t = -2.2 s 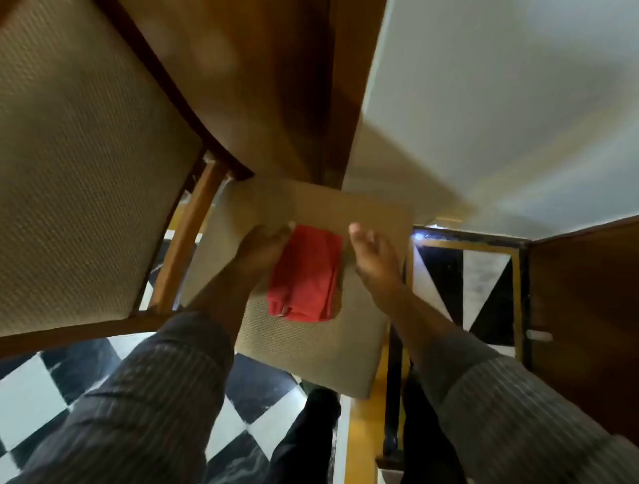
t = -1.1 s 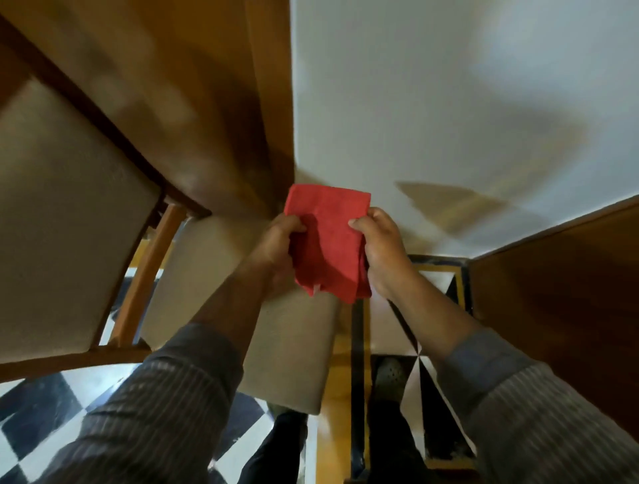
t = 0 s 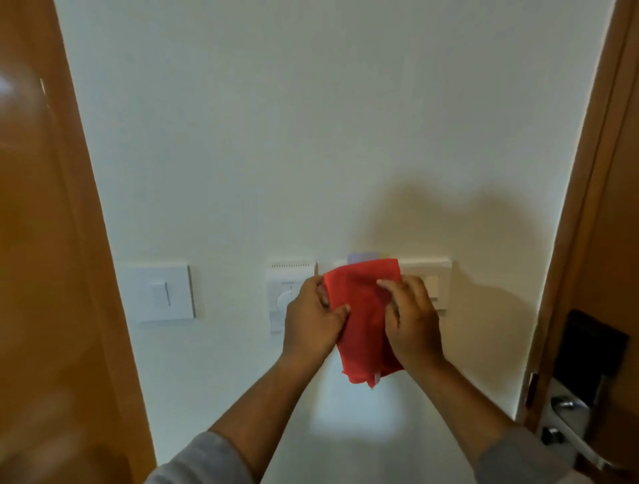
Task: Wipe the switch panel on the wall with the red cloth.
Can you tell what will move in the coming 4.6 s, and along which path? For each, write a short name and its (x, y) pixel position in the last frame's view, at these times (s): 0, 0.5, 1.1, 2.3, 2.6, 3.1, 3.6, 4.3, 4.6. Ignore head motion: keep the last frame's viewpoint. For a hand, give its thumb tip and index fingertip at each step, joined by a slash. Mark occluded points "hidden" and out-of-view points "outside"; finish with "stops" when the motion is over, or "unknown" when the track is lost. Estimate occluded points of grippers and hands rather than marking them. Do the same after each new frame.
red cloth: (365, 317) (362, 305) (358, 304) (373, 306) (365, 299) (368, 303) stops
left hand: (348, 306)/(331, 281) (346, 298)/(332, 268) (329, 197)/(306, 137) (328, 203)/(308, 144) (331, 205)/(307, 145) (328, 200)/(298, 142) (326, 198)/(288, 140) (316, 198)/(277, 140) (324, 197)/(286, 139)
right hand: (397, 296)/(384, 281) (370, 288)/(369, 276) (333, 313)/(326, 282) (354, 319)/(337, 295) (335, 312)/(330, 275) (343, 322)/(332, 287) (347, 332)/(332, 296) (348, 314)/(332, 294) (349, 316)/(334, 293)

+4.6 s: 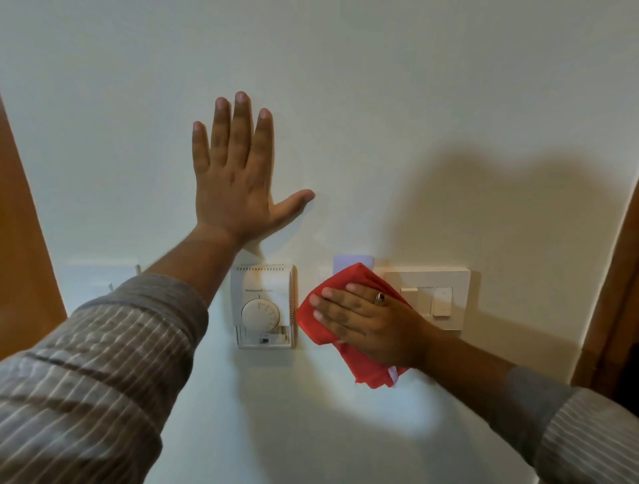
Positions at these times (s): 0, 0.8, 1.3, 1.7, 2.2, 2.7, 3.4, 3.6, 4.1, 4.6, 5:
red cloth: (357, 323) (351, 327) (344, 324) (360, 328) (359, 324) (372, 329) (353, 322) (358, 330) (354, 337) (369, 346) (338, 361)
left hand: (306, 184)/(256, 108) (308, 185)/(258, 109) (307, 185)/(257, 110) (310, 187)/(258, 109) (311, 187)/(258, 109) (311, 189)/(258, 109) (313, 190)/(259, 111) (311, 190)/(258, 109) (313, 190)/(258, 110) (313, 192)/(260, 112) (312, 286)/(265, 221)
right hand: (336, 333)/(318, 304) (321, 348)/(319, 295) (307, 345)/(317, 284) (326, 338)/(343, 282) (328, 344)/(324, 292) (345, 346)/(342, 296) (320, 342)/(322, 284) (331, 351)/(319, 302) (326, 358)/(318, 307) (355, 341)/(343, 313) (359, 308)/(347, 299)

